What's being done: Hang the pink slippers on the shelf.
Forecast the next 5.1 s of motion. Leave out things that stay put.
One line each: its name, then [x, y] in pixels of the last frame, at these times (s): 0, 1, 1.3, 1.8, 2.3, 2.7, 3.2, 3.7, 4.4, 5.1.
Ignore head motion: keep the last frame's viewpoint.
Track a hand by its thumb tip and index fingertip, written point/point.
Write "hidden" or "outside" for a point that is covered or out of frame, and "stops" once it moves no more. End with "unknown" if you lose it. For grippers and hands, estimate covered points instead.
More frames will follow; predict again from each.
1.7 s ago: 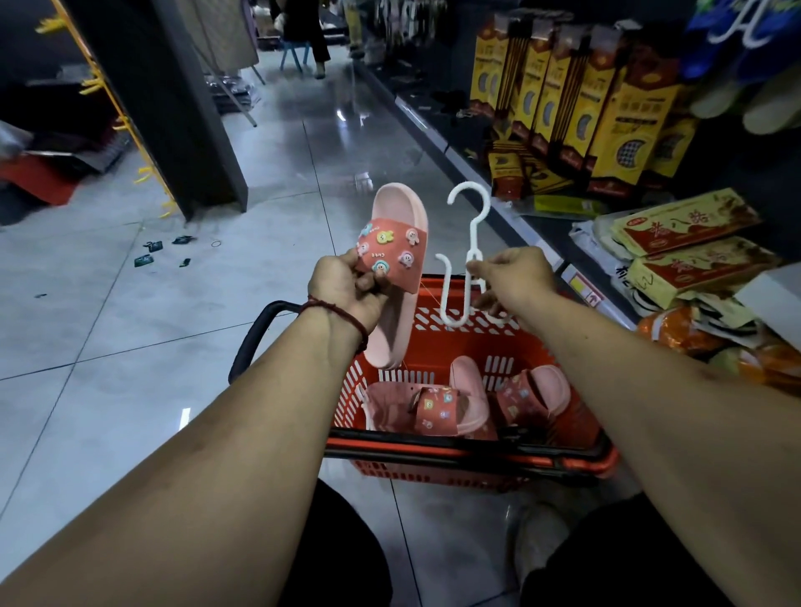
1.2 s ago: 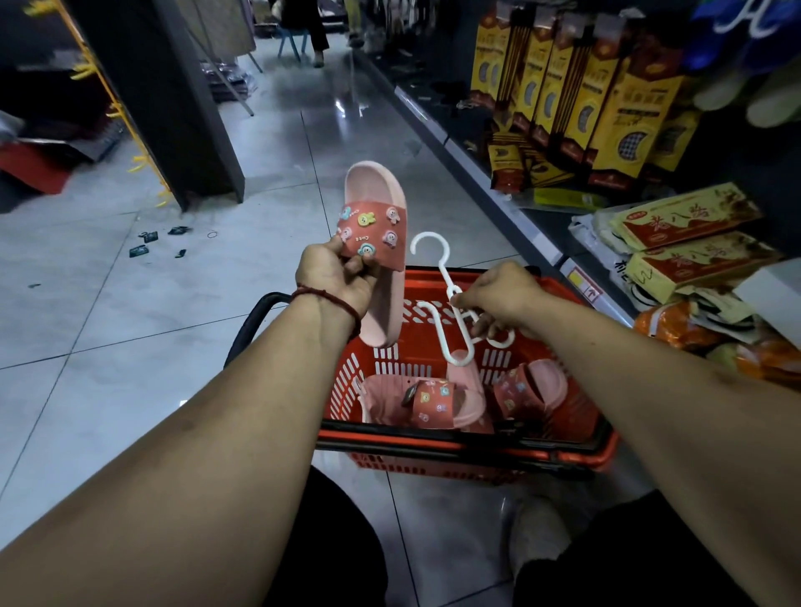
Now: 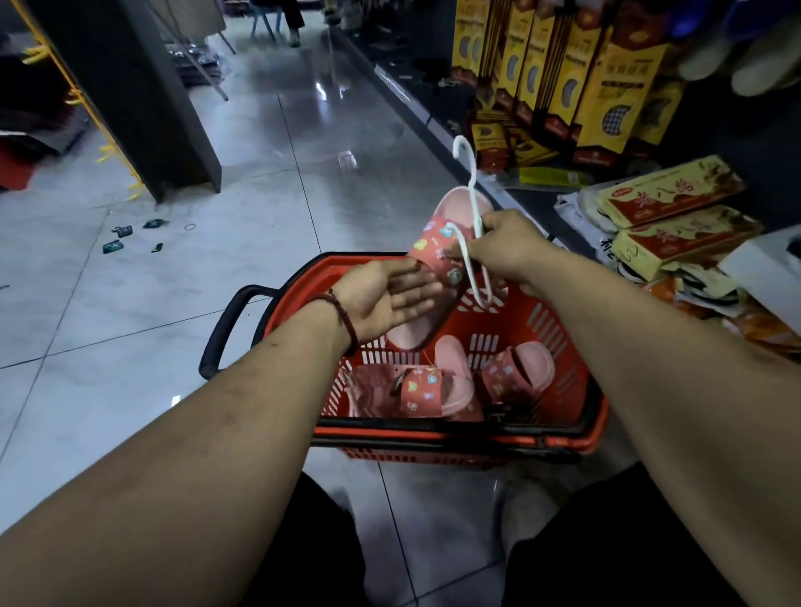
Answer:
pink slipper with cartoon charms: [438, 260] [489, 333] [468, 321] [395, 291] [402, 352] stops
pink slipper with cartoon charms: [416, 390] [411, 342] [370, 258] [351, 209] [378, 212] [411, 232] [380, 267] [359, 280] [379, 314] [339, 309]
white plastic slipper hanger: [476, 225] [507, 292] [499, 271] [451, 237] [431, 198] [462, 205] [423, 229] [401, 231] [403, 240] [373, 271]
left hand: [418, 270]/[428, 273] [411, 348]/[396, 322] [362, 277]/[326, 233] [363, 255]/[323, 211] [386, 262]/[358, 209] [365, 265]/[372, 280] [396, 275]/[389, 239] [353, 251]/[347, 246] [384, 267]/[374, 277] [354, 295]/[351, 298]
right hand: [446, 249]/[466, 251] [481, 304]/[500, 308] [475, 282]/[491, 292] [424, 237]/[444, 262] [400, 204]/[406, 212] [431, 202]/[438, 219] [395, 237]/[400, 244] [382, 256]/[396, 246] [392, 255]/[415, 267] [449, 292]/[444, 291]

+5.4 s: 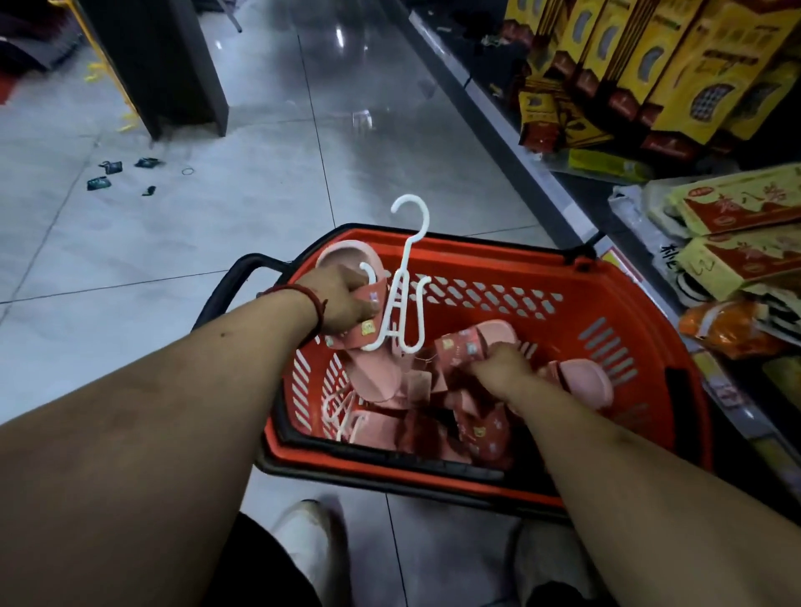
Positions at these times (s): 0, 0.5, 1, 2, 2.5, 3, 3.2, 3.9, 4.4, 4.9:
pink slipper with cartoon charms: [457, 354] [514, 341] [617, 346] [521, 373] [584, 314] hidden hidden hidden hidden hidden
pink slipper with cartoon charms: [360, 320] [379, 322] [386, 346] [396, 313] [395, 300] outside outside hidden hidden hidden
white plastic slipper hanger: [403, 278] [427, 277] [453, 302] [461, 245] [482, 205] outside hidden hidden hidden hidden
left hand: [375, 304]/[368, 309] [394, 305]/[387, 311] [406, 331]/[400, 336] [407, 286]/[408, 288] [444, 265]/[406, 269] outside unknown
right hand: [467, 361]/[473, 361] [518, 313]/[515, 315] [561, 246]/[559, 257] [477, 297]/[483, 283] [503, 251]/[509, 229] outside unknown

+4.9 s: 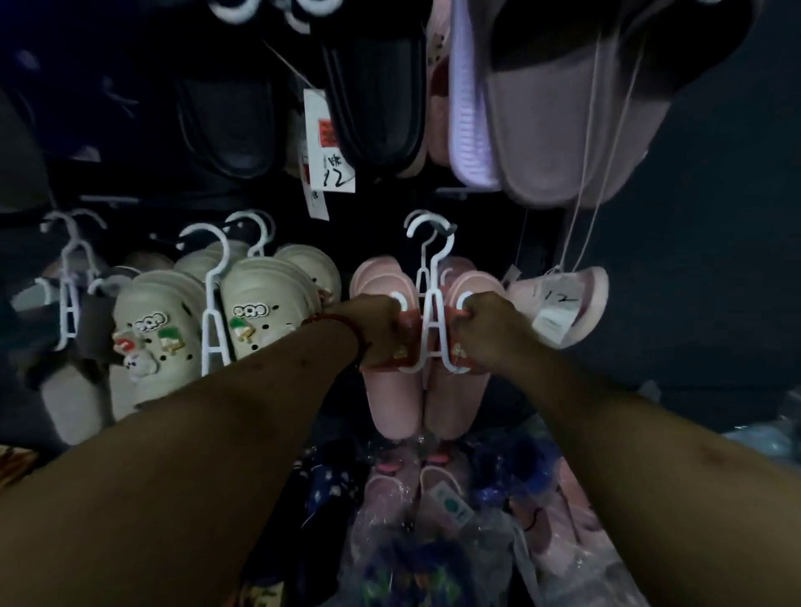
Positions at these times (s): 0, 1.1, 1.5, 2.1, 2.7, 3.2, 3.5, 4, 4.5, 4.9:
pink slipper with cartoon charms: [461, 354] [448, 328] [448, 328] hidden hidden hidden hidden hidden hidden hidden
pink slipper with cartoon charms: [390, 354] [354, 370] [354, 370] hidden hidden hidden hidden hidden hidden hidden
white plastic slipper hanger: [433, 295] [413, 299] [413, 299] hidden hidden hidden hidden hidden hidden hidden
left hand: [402, 329]/[389, 329] [186, 524]/[164, 422] unknown
right hand: [456, 313]/[467, 333] [242, 517]/[297, 419] unknown

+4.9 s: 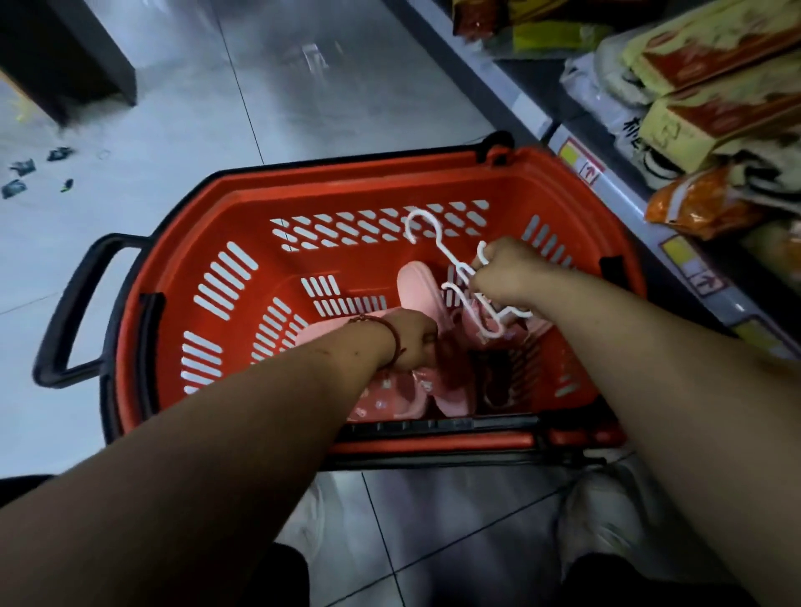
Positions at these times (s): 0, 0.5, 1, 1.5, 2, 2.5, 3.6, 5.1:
pink slipper with cartoon charms: [434, 338] [294, 269] [255, 198] [304, 202] [485, 259] [485, 267] [252, 413] [252, 413]
pink slipper with cartoon charms: [503, 323] [503, 323] [429, 318] [420, 318] [425, 306] [433, 295] [274, 237] [247, 205]
white plastic slipper hanger: [463, 273] [381, 144] [294, 18] [305, 13] [481, 173] [482, 207] hidden hidden
left hand: [426, 355]/[422, 351] [285, 217]/[290, 227] [228, 146]/[240, 148] [305, 173]/[317, 183] [339, 288]/[350, 272] [405, 310]/[418, 273] [218, 178]/[231, 158] [199, 130]/[164, 176]
right hand: [464, 275]/[471, 275] [414, 183]/[430, 179] [381, 151]/[385, 148] [365, 135]/[369, 127] [478, 212]/[497, 207] [479, 240]/[494, 236] [326, 236]/[337, 239] [374, 274]/[335, 219]

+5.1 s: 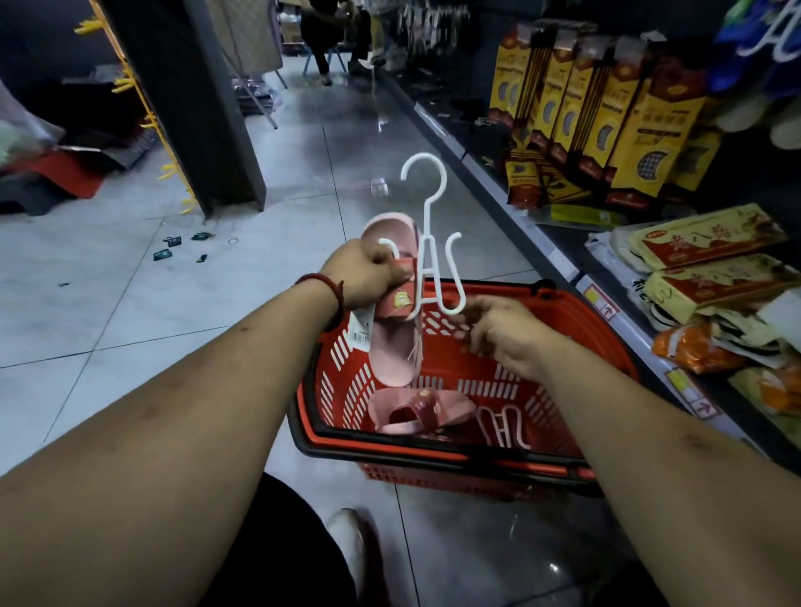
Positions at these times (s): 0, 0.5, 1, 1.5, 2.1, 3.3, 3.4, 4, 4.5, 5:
pink slipper with cartoon charms: [419, 411] [419, 411] [399, 401] [424, 342] [489, 295] [438, 272] [438, 279] [460, 297] [475, 303] [496, 289]
pink slipper with cartoon charms: [393, 298] [390, 263] [364, 264] [360, 313] [401, 338] [386, 277] [389, 287] [394, 293] [400, 306] [412, 290]
white plastic slipper hanger: [427, 240] [421, 201] [388, 207] [395, 265] [449, 285] [422, 231] [427, 241] [440, 257] [444, 258] [463, 227]
left hand: [413, 265]/[396, 284] [412, 236]/[398, 256] [383, 239]/[381, 253] [384, 284]/[355, 299] [427, 307]/[399, 322] [405, 261]/[393, 279] [410, 269]/[397, 285] [413, 280]/[402, 288] [416, 271]/[404, 299] [433, 247]/[425, 262]
right hand: [472, 349]/[450, 314] [423, 340]/[416, 350] [430, 395]/[406, 404] [436, 326]/[433, 338] [485, 268]/[484, 274] [468, 280]/[473, 296] [462, 276]/[473, 269] [443, 289]/[449, 293] [458, 281]/[460, 282] [474, 249]/[483, 264]

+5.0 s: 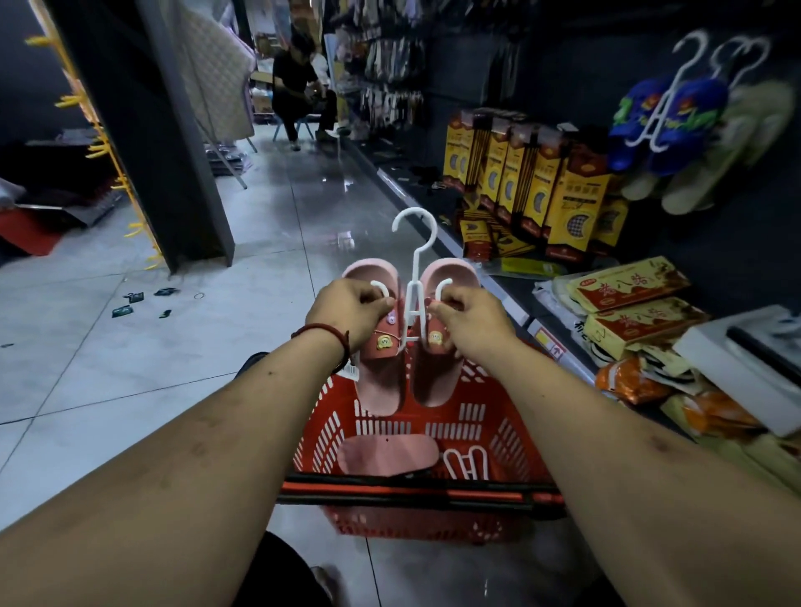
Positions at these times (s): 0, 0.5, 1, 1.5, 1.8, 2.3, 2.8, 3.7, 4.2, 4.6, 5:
pink slipper with cartoon charms: [442, 332] [629, 266] outside hidden hidden hidden hidden hidden hidden hidden hidden
pink slipper with cartoon charms: [376, 335] [529, 266] outside hidden hidden hidden hidden hidden hidden hidden hidden
white plastic slipper hanger: [414, 283] [615, 167] outside hidden hidden hidden hidden hidden hidden hidden hidden
left hand: [393, 299]/[387, 311] [531, 211]/[523, 221] outside unknown
right hand: [428, 300]/[436, 312] [588, 219]/[600, 244] outside unknown

